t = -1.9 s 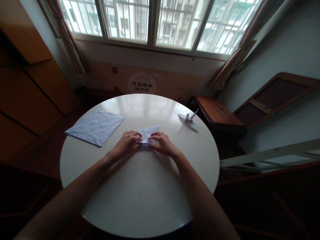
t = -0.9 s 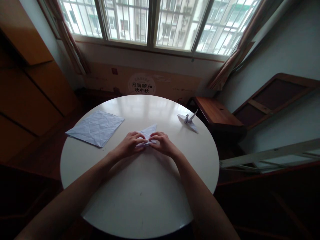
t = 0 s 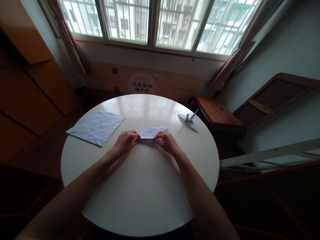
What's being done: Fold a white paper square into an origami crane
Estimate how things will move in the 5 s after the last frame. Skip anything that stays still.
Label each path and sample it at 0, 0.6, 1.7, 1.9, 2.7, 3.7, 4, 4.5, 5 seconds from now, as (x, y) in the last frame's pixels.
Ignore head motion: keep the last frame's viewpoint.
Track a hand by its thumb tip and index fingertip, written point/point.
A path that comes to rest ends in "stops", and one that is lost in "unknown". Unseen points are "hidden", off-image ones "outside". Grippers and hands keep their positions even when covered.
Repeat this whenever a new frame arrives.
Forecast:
left hand: (138, 139)/(141, 139) (143, 144)/(144, 146) (145, 145)/(143, 146) (145, 145)/(142, 146) (140, 145)/(139, 147) (142, 146)/(142, 148) (141, 144)/(140, 146) (144, 144)/(144, 146) (140, 145)/(139, 147)
right hand: (154, 140)/(153, 140) (149, 144)/(148, 144) (147, 144)/(147, 145) (148, 144)/(147, 145) (149, 143)/(149, 144) (148, 145)/(148, 146) (152, 144)/(153, 146) (151, 145)/(150, 145) (154, 143)/(153, 144)

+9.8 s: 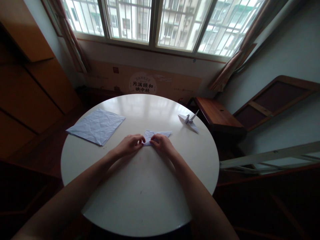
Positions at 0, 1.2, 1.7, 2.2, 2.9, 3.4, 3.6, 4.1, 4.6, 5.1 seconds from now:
left hand: (141, 145)/(145, 144) (146, 149)/(149, 148) (146, 149)/(149, 148) (146, 149)/(149, 148) (148, 151)/(153, 146) (147, 150)/(152, 146) (145, 147)/(149, 143) (145, 147)/(148, 142) (149, 155)/(154, 146) (149, 154)/(154, 148)
right hand: (150, 142)/(150, 141) (152, 141)/(152, 140) (156, 140)/(158, 142) (156, 140)/(158, 141) (157, 139)/(160, 141) (159, 137)/(158, 136) (154, 140)/(149, 139) (153, 142)/(149, 140) (157, 137)/(157, 138) (157, 137)/(158, 138)

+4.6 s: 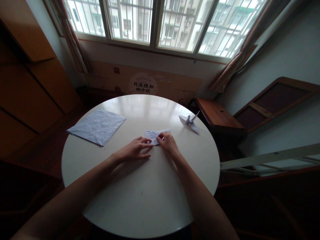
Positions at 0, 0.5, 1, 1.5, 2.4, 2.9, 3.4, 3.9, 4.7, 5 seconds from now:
left hand: (149, 155)/(154, 147) (150, 155)/(155, 149) (150, 154)/(156, 146) (145, 144)/(150, 143) (152, 153)/(156, 148) (148, 146)/(150, 144) (148, 146)/(149, 145) (148, 146)/(148, 146) (147, 146)/(150, 143) (147, 146)/(151, 145)
right hand: (157, 137)/(157, 139) (158, 138)/(158, 139) (157, 138)/(158, 138) (157, 138)/(158, 139) (157, 137)/(158, 138) (153, 143)/(148, 142) (150, 143)/(150, 144) (155, 139)/(155, 141) (157, 141)/(150, 138) (159, 138)/(156, 137)

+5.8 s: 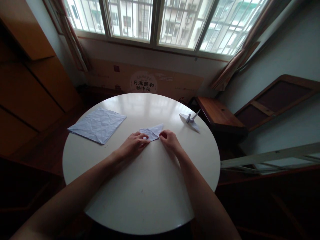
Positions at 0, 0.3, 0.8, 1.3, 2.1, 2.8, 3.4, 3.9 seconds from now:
partly folded white origami paper: (151, 133) (148, 131) (149, 131) (151, 132) (151, 141) (151, 145) stops
left hand: (148, 144)/(152, 143) (145, 143)/(149, 140) (145, 143)/(149, 141) (144, 142)/(148, 142) (146, 146)/(148, 139) (146, 146)/(147, 142) (146, 144)/(147, 145) (144, 143)/(145, 146)
right hand: (161, 137)/(158, 136) (156, 140)/(148, 137) (160, 137)/(156, 135) (164, 134)/(158, 129) (154, 141)/(150, 140) (153, 142)/(149, 140) stops

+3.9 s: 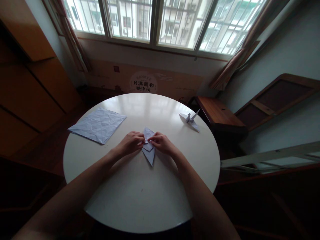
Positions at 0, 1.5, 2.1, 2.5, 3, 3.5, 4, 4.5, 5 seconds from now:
partly folded white origami paper: (149, 145) (147, 145) (147, 145) (148, 146) (148, 145) (148, 146) (149, 145) (148, 147) (149, 136)
left hand: (144, 143)/(145, 146) (141, 138)/(147, 132) (141, 137)/(144, 135) (142, 142)/(144, 138) (144, 141)/(148, 138) (145, 143)/(147, 140) (145, 144)/(147, 143) (148, 150)/(149, 143) (142, 144)/(151, 140)
right hand: (151, 142)/(147, 141) (148, 145)/(147, 145) (149, 145)/(146, 144) (149, 145)/(146, 144) (149, 145)/(145, 143) (151, 143)/(146, 141) (156, 138)/(156, 136) (156, 138)/(153, 136) (156, 139)/(153, 140)

